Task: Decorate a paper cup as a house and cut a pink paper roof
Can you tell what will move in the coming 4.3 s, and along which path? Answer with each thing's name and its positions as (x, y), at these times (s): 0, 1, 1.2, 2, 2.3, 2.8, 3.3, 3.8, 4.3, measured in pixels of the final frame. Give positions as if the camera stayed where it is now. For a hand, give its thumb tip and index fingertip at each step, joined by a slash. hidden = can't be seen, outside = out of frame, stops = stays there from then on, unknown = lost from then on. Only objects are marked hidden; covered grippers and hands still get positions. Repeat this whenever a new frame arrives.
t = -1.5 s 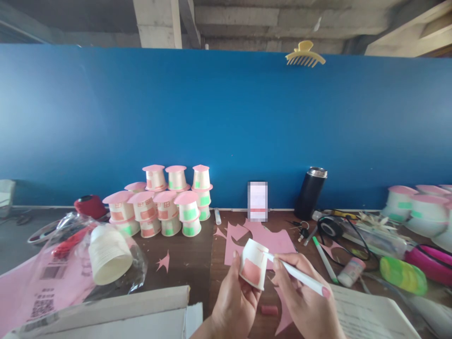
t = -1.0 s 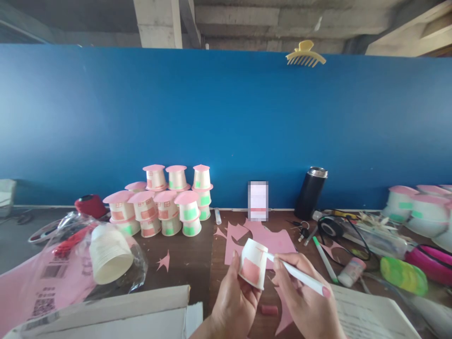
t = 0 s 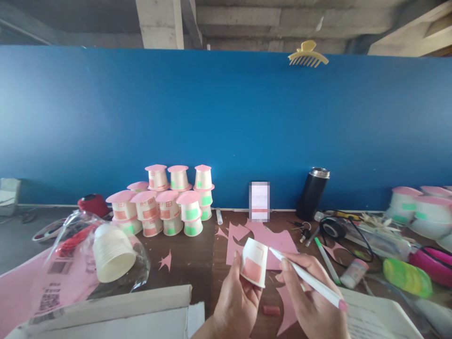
white marker with pink end: (308, 279) (299, 274) (300, 274) (300, 273) (300, 272) (300, 272) (300, 272) (299, 274) (296, 274)
left hand: (240, 251)/(244, 253) (246, 254)/(254, 262) (248, 255)/(256, 264) (249, 256)/(259, 267) (250, 255)/(260, 269) (249, 254)/(260, 269) (250, 255)/(259, 267) stops
right hand: (285, 266)/(284, 258) (281, 265)/(278, 259) (281, 265)/(278, 259) (279, 263)/(278, 259) (280, 263)/(279, 261) (279, 262)/(278, 261) (279, 263)/(277, 262) (276, 265)/(276, 264) (275, 266)/(274, 267)

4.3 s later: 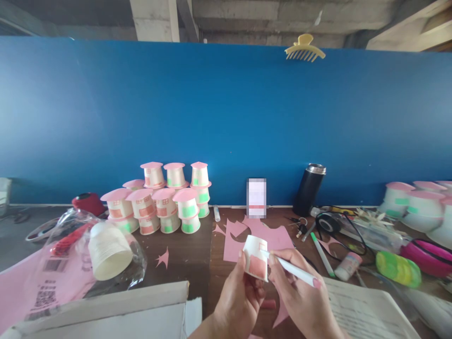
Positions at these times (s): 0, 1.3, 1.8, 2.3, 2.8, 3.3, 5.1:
white marker with pink end: (292, 268) (290, 269) (290, 269) (290, 268) (290, 269) (290, 270) (301, 269)
right hand: (272, 261)/(271, 262) (270, 262)/(270, 264) (270, 262)/(269, 262) (271, 262)/(269, 262) (270, 263)/(270, 263) (271, 262)/(270, 264) (280, 259)/(278, 255)

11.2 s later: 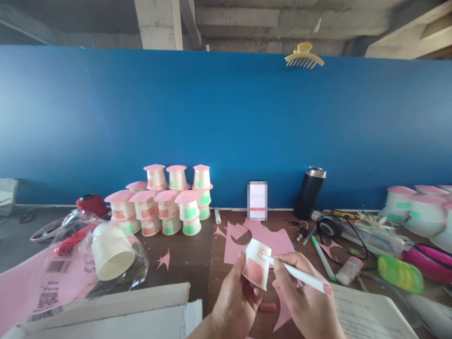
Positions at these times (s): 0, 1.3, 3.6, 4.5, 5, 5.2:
right hand: (277, 265)/(275, 265) (281, 262)/(280, 259) stops

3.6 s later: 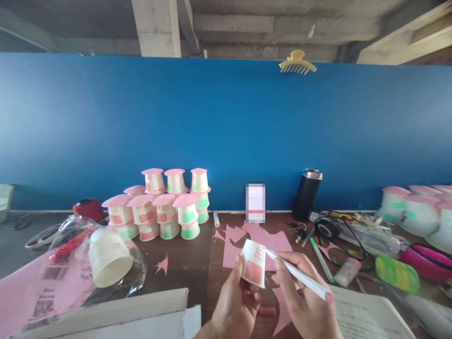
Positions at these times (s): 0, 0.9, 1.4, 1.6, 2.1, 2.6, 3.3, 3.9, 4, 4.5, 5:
left hand: (243, 253)/(250, 261) (244, 258)/(254, 264) (244, 257)/(253, 264) (243, 256)/(251, 262) (246, 258)/(252, 267) (259, 262)/(262, 281) (257, 265)/(265, 286) (263, 266)/(267, 282) (262, 265)/(267, 284) (263, 266)/(267, 288) (262, 266)/(268, 283)

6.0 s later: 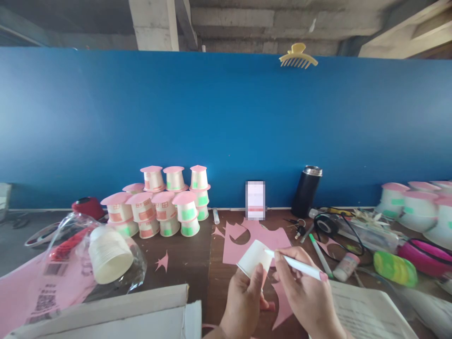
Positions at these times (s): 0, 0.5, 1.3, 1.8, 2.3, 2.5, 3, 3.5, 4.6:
left hand: (264, 263)/(267, 296) (262, 263)/(266, 292) (263, 263)/(266, 289) (263, 261)/(266, 291) (262, 260)/(267, 276) (262, 261)/(266, 282) (257, 260)/(262, 284) (260, 262)/(266, 291) (259, 262)/(268, 280)
right hand: (276, 256)/(276, 259) (276, 257)/(275, 261) (273, 259)/(274, 265) (272, 260)/(273, 265) (271, 261)/(272, 267) (271, 262)/(271, 267) (281, 258)/(281, 257) (279, 257)/(278, 260) (277, 256)/(277, 260)

